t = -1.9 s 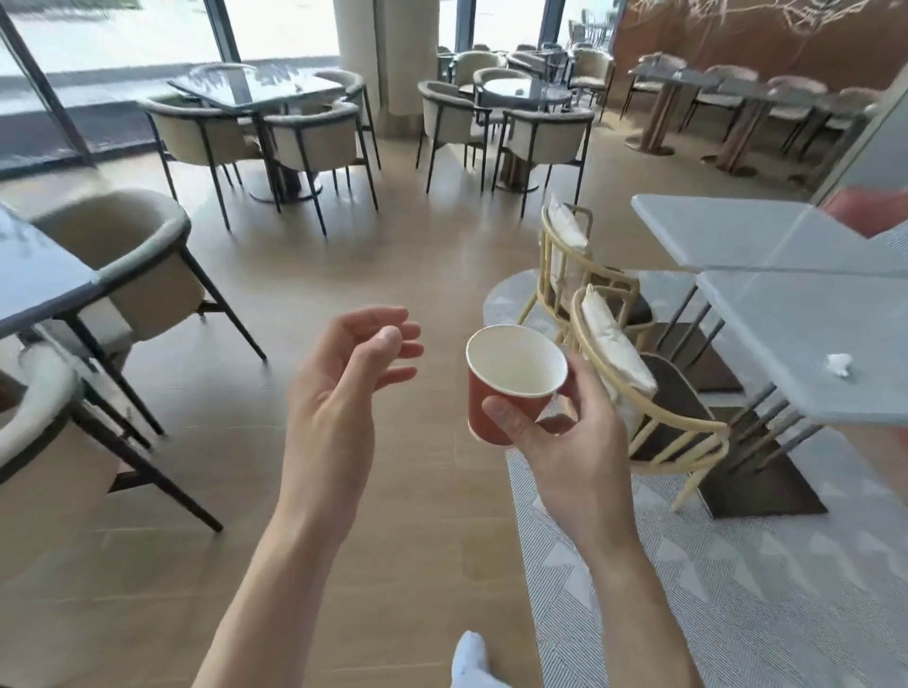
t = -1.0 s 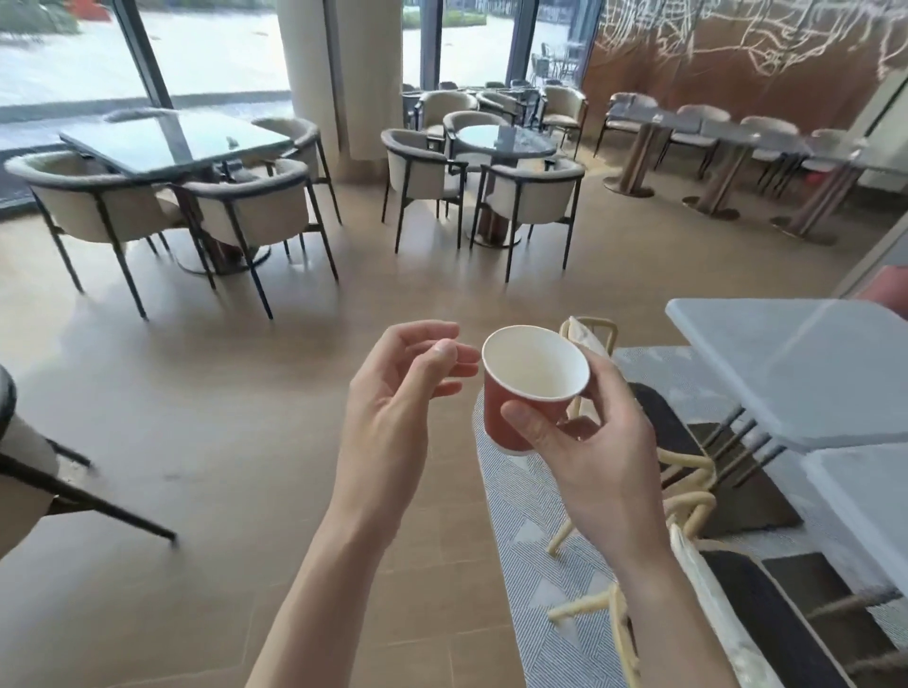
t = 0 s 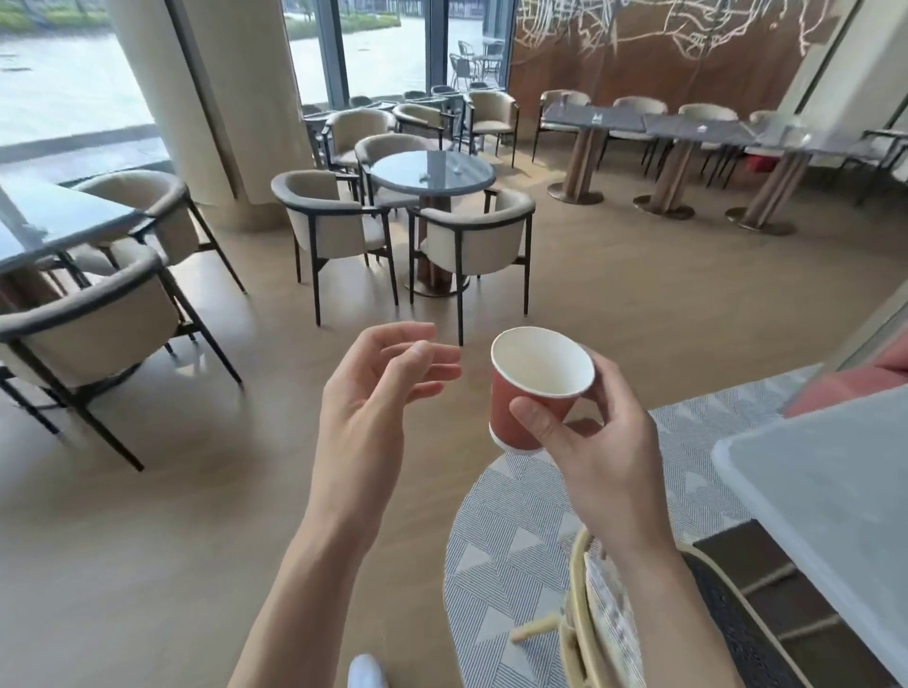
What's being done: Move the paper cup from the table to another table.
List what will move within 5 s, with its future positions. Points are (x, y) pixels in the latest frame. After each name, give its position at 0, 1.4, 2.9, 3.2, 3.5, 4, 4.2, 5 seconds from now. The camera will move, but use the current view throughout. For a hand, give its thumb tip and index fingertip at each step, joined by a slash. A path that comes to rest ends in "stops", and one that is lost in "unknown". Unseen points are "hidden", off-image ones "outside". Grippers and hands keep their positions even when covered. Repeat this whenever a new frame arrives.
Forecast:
red paper cup: (536, 389) (597, 132) (635, 86) (629, 79) (623, 68) (613, 60) (607, 58) (569, 54)
left hand: (415, 350)/(433, 338) (551, 120)/(557, 127) (618, 80)/(621, 82) (615, 74)/(617, 76) (609, 61)/(611, 64) (601, 54)/(602, 56) (595, 51)/(596, 52) (563, 48)/(563, 51)
right hand: (519, 406)/(555, 347) (590, 132)/(605, 132) (632, 84)/(639, 84) (626, 77)/(633, 77) (621, 67)/(628, 67) (611, 61)/(616, 58) (605, 57)/(609, 56) (568, 51)/(569, 53)

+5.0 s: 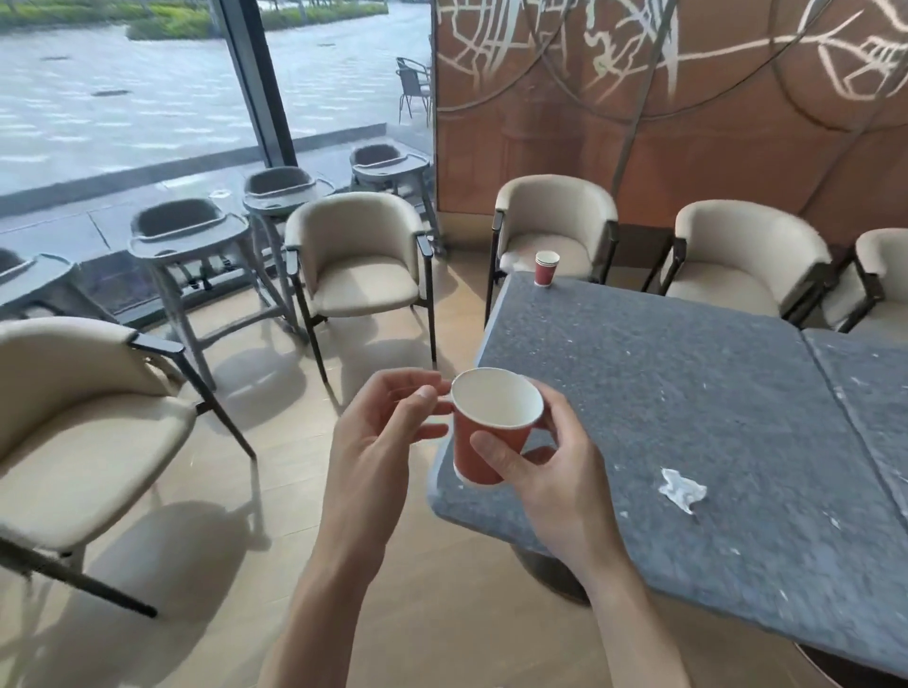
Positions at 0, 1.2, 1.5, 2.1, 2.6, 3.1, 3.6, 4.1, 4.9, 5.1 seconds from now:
red paper cup: (492, 423) (487, 205) (492, 192) (550, 230) (550, 255) (546, 255) (546, 255) hidden hidden hidden
left hand: (423, 393)/(441, 387) (470, 190)/(477, 191) (482, 185)/(488, 188) (531, 203)/(534, 206) (544, 237)/(548, 245) (549, 233)/(557, 240) (554, 216)/(557, 218) (389, 268)/(378, 270) outside outside
right hand: (473, 435)/(508, 380) (471, 207)/(500, 203) (479, 201)/(505, 187) (538, 230)/(563, 233) (537, 254)/(563, 261) (537, 249)/(568, 265) (527, 241)/(539, 256) (320, 290)/(324, 301) outside outside

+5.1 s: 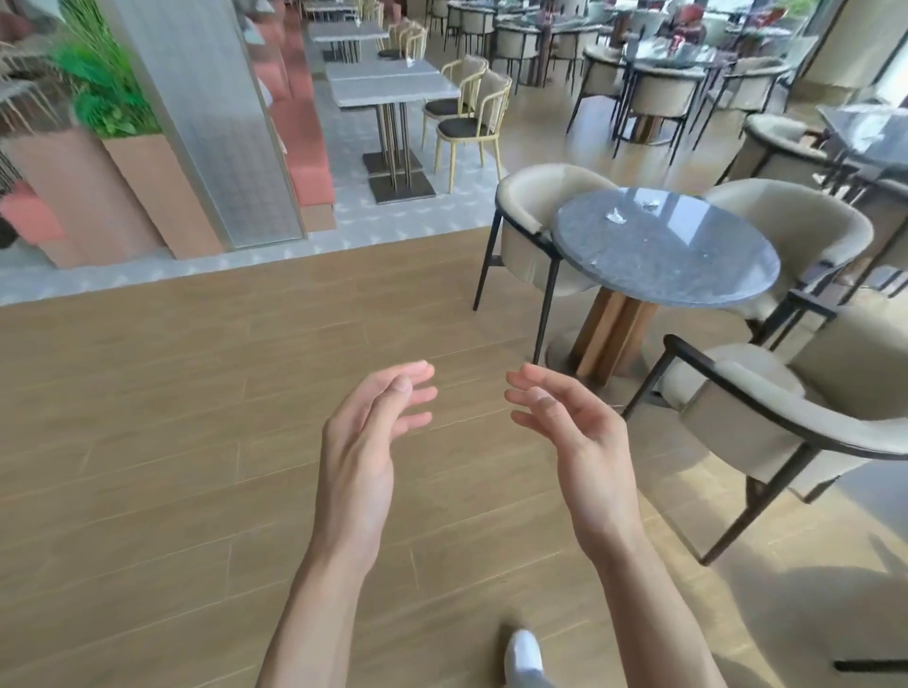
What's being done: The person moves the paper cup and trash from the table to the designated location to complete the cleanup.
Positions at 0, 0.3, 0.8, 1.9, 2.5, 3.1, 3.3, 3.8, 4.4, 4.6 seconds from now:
left hand: (399, 385)/(430, 371) (438, 242)/(454, 243) (420, 127)/(431, 130) (393, 37)/(398, 42) (420, 25)/(425, 25) (482, 25)/(486, 26) (509, 20)/(513, 25) (541, 19)/(545, 22) (551, 7)/(553, 9) (548, 4)/(551, 5)
right hand: (534, 392)/(518, 374) (531, 242)/(523, 236) (484, 134)/(476, 135) (424, 46)/(421, 48) (455, 37)/(453, 41) (508, 33)/(508, 35) (532, 23)/(532, 25) (561, 23)/(559, 26) (570, 8)/(568, 10) (565, 11)/(564, 11)

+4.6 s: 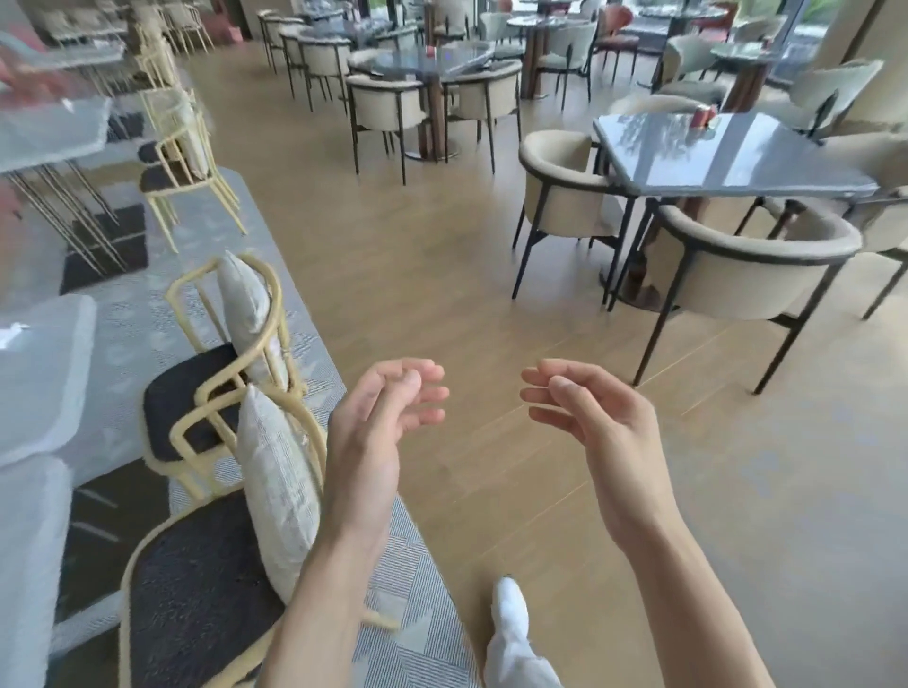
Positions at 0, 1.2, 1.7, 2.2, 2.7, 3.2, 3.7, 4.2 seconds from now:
left hand: (409, 381)/(434, 374) (289, 73)/(296, 74) (288, 33)/(290, 40) (266, 46)/(270, 48) (239, 18)/(245, 25) outside/(226, 3) (214, 6)/(220, 11) (207, 1)/(213, 5)
right hand: (553, 383)/(537, 375) (343, 67)/(338, 72) (323, 47)/(318, 45) (294, 50)/(291, 55) (267, 23)/(266, 31) (252, 4)/(249, 8) (234, 14)/(233, 18) (229, 7)/(226, 8)

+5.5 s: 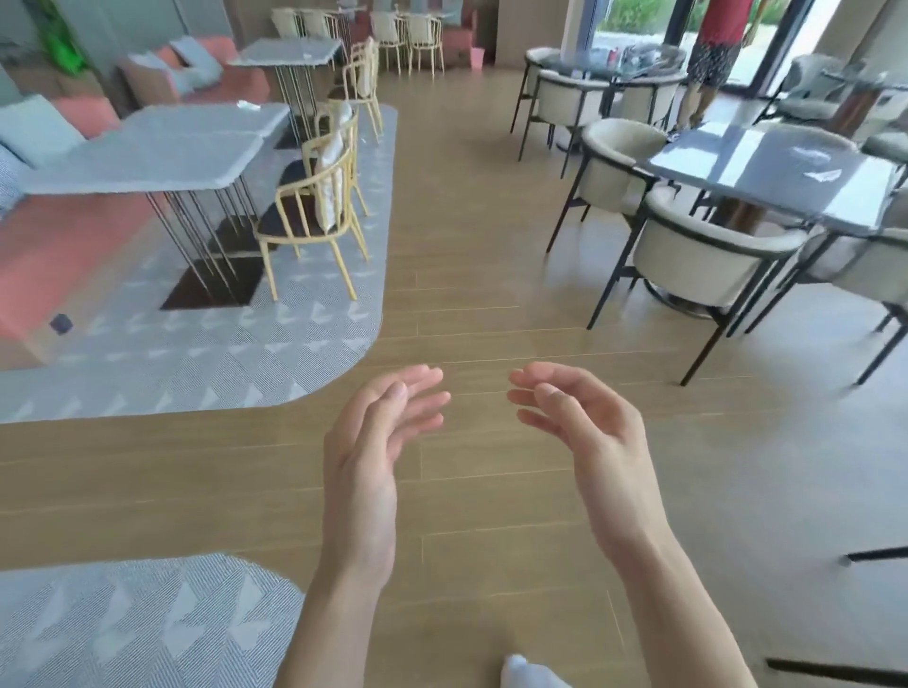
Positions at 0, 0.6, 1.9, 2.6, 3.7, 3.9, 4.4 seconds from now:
left hand: (395, 390)/(430, 374) (368, 148)/(381, 149) (427, 30)/(434, 35) (414, 22)/(419, 23) outside (404, 4)/(407, 5) outside
right hand: (546, 393)/(521, 378) (449, 149)/(437, 151) (457, 43)/(456, 44) (440, 35)/(439, 37) (430, 2)/(427, 4) (426, 8)/(424, 10) outside

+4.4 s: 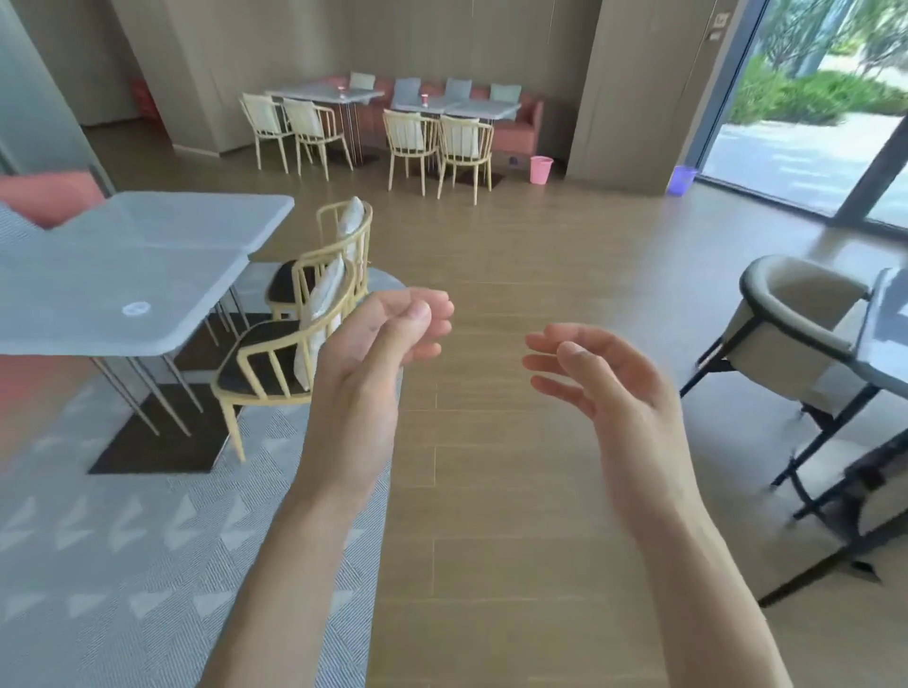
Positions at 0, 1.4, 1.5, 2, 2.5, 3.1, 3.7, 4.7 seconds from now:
left hand: (412, 313)/(448, 313) outside outside outside (405, 9)/(410, 9) (379, 15)/(382, 15) (351, 24)/(353, 24) (334, 23)/(336, 23)
right hand: (570, 354)/(544, 342) (471, 0)/outside (473, 2)/(470, 1) outside (432, 8)/(430, 7) (406, 17)/(403, 15) (370, 21)/(368, 22) (348, 23)/(347, 22)

